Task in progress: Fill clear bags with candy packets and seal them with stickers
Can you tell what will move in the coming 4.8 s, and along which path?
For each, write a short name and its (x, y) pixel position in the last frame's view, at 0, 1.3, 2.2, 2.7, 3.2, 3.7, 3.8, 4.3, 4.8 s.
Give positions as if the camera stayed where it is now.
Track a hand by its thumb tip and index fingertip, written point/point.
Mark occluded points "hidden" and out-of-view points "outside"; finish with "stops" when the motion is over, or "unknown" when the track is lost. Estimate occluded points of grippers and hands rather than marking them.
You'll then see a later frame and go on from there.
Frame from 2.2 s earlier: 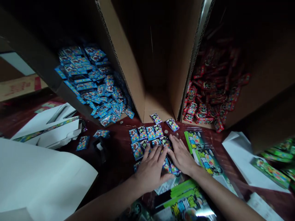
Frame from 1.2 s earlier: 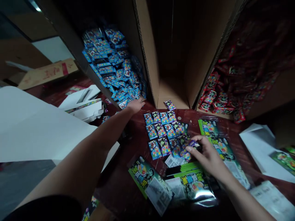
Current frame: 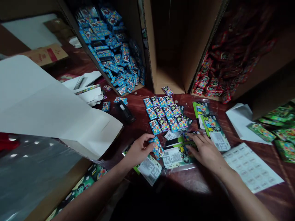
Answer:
blue candy packet: (157, 147) (158, 144) (159, 141) stops
purple candy packet: (167, 90) (167, 90) (172, 85) (210, 170) (227, 200) (246, 213) (244, 217) (242, 218) (239, 220)
blue candy packet: hidden hidden hidden (186, 148) (211, 185) (224, 198) (225, 197) (224, 203) (221, 205)
left hand: (154, 144)/(155, 137) (159, 152)/(160, 134) (135, 90)/(130, 84) (182, 150)/(188, 134) (206, 199)/(223, 176) (224, 208)/(230, 184) (220, 202)/(232, 190) outside/(233, 186) (200, 220)/(213, 182)
right hand: (189, 146)/(187, 133) (174, 149)/(163, 132) (174, 90)/(178, 83) (216, 164)/(210, 162) (227, 220)/(237, 185) outside/(258, 202) outside/(255, 202) outside/(250, 200) outside/(239, 193)

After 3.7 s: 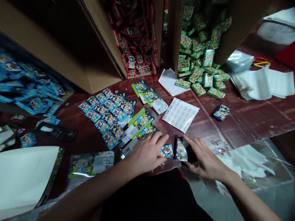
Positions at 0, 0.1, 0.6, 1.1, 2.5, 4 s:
purple candy packet: (182, 150) (182, 153) (179, 156) (178, 160) (178, 159) (177, 155)
blue candy packet: (166, 151) (167, 149) (167, 154) (169, 157) (171, 156) hidden
clear bag with green printed card: (92, 164) (92, 164) (92, 164) (92, 164) (98, 166) (151, 158)
left hand: (168, 158)/(168, 137) (165, 156)/(171, 140) (169, 171)/(168, 137) (156, 180)/(153, 146) (102, 191)/(100, 157) (149, 168)/(156, 144)
right hand: (189, 161)/(185, 137) (189, 163)/(184, 139) (178, 175)/(179, 140) (175, 167)/(174, 140) (177, 169)/(167, 147) (185, 162)/(173, 145)

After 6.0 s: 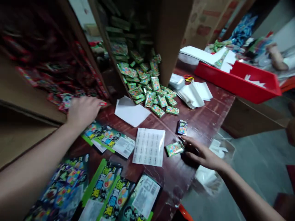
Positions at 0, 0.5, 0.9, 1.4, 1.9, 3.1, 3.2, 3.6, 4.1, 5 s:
clear bag with green printed card: (141, 200) (141, 200) (141, 200) (141, 200) (141, 212) (145, 220) (145, 219) (149, 219) (148, 214) (155, 215)
green candy packet: (175, 149) (187, 151) (194, 163) (192, 167) (189, 170) (181, 192) (184, 190) (184, 197) (175, 190) hidden
red candy packet: (103, 104) (168, 162) (180, 162) (183, 168) (178, 173) (173, 197) (174, 194) (176, 201) hidden hidden
left hand: (102, 105)/(102, 104) (162, 158)/(162, 146) (178, 167)/(169, 164) (187, 184)/(182, 157) (164, 218)/(145, 180) outside/(155, 193) outside/(155, 193) outside/(157, 193) outside/(158, 190) (154, 197)/(141, 175)
right hand: (189, 154)/(183, 138) (183, 159)/(184, 138) (195, 174)/(193, 150) (195, 178)/(191, 151) (188, 184)/(179, 158) (186, 209)/(166, 186) (187, 200)/(170, 182) (186, 209)/(169, 192) (185, 201)/(168, 176) (165, 183)/(159, 174)

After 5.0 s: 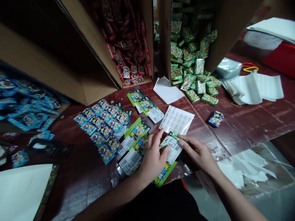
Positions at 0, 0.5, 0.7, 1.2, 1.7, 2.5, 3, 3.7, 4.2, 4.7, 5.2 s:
clear bag with green printed card: (166, 160) (162, 158) (162, 159) (158, 158) (158, 157) (164, 152) (164, 151) (163, 152) (158, 129) (155, 168) (157, 170)
left hand: (169, 148)/(163, 130) (161, 143)/(161, 130) (158, 146)/(160, 135) (153, 136)/(154, 130) (159, 134)/(160, 135) (167, 136)/(167, 134) (166, 135)/(168, 132) (169, 141)/(168, 132) (143, 136)/(134, 121) (150, 152)/(148, 139) (153, 144)/(155, 144)
right hand: (180, 145)/(177, 138) (173, 139)/(168, 134) (171, 143)/(166, 138) (173, 143)/(170, 138) (170, 136)/(170, 138) (172, 104)/(171, 105) (177, 123)/(172, 112) (174, 135)/(174, 117) (180, 139)/(198, 125) (167, 153)/(178, 130) (170, 148)/(181, 125)

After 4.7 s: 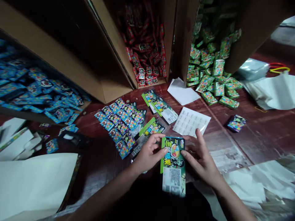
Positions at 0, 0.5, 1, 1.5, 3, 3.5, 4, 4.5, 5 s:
purple candy packet: (129, 141) (129, 141) (129, 141) (129, 141) (129, 141) (129, 141) (128, 149) (127, 156) (178, 154)
blue candy packet: (122, 149) (122, 149) (122, 149) (122, 149) (122, 149) (122, 149) (122, 153) (122, 156) (169, 151)
clear bag with green printed card: (173, 166) (175, 170) (177, 169) (178, 171) (94, 164) stops
clear bag with green printed card: (165, 110) (165, 110) (165, 110) (165, 110) hidden (170, 156) (113, 171) (104, 178) (140, 164)
left hand: (168, 150)/(165, 137) (172, 142)/(173, 142) (176, 144)/(176, 142) (177, 146)/(176, 144) unknown
right hand: (185, 153)/(197, 131) (189, 148)/(200, 126) (194, 143)/(202, 120) (183, 146)/(183, 142) (164, 125)/(162, 113) (169, 160)/(159, 154) (110, 170)/(117, 153) (113, 170)/(112, 151) (164, 166)/(164, 142)

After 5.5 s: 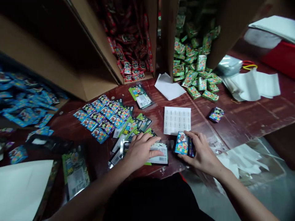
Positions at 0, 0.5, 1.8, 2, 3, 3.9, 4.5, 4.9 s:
purple candy packet: (191, 147) (198, 146) (188, 153) (192, 153) hidden hidden hidden hidden
blue candy packet: (182, 144) (189, 142) (183, 151) (183, 151) hidden hidden hidden hidden
clear bag with green printed card: (150, 153) (158, 154) (163, 152) (164, 151) (151, 140) stops
green candy packet: (194, 93) (194, 93) (194, 93) (194, 93) (190, 90) (213, 134) (213, 148) (207, 151)
left hand: (161, 152)/(159, 141) (168, 170)/(166, 132) (166, 162)/(174, 141) (167, 162)/(175, 141) (139, 75)/(138, 69) (194, 164)/(206, 139) (197, 161)/(201, 133) (198, 161)/(199, 130)
right hand: (181, 154)/(184, 134) (188, 152)/(192, 132) (189, 173)/(188, 138) (199, 165)/(194, 142) (187, 92)/(193, 84) (211, 144)/(221, 125) (209, 140)/(208, 131) (205, 165)/(203, 136)

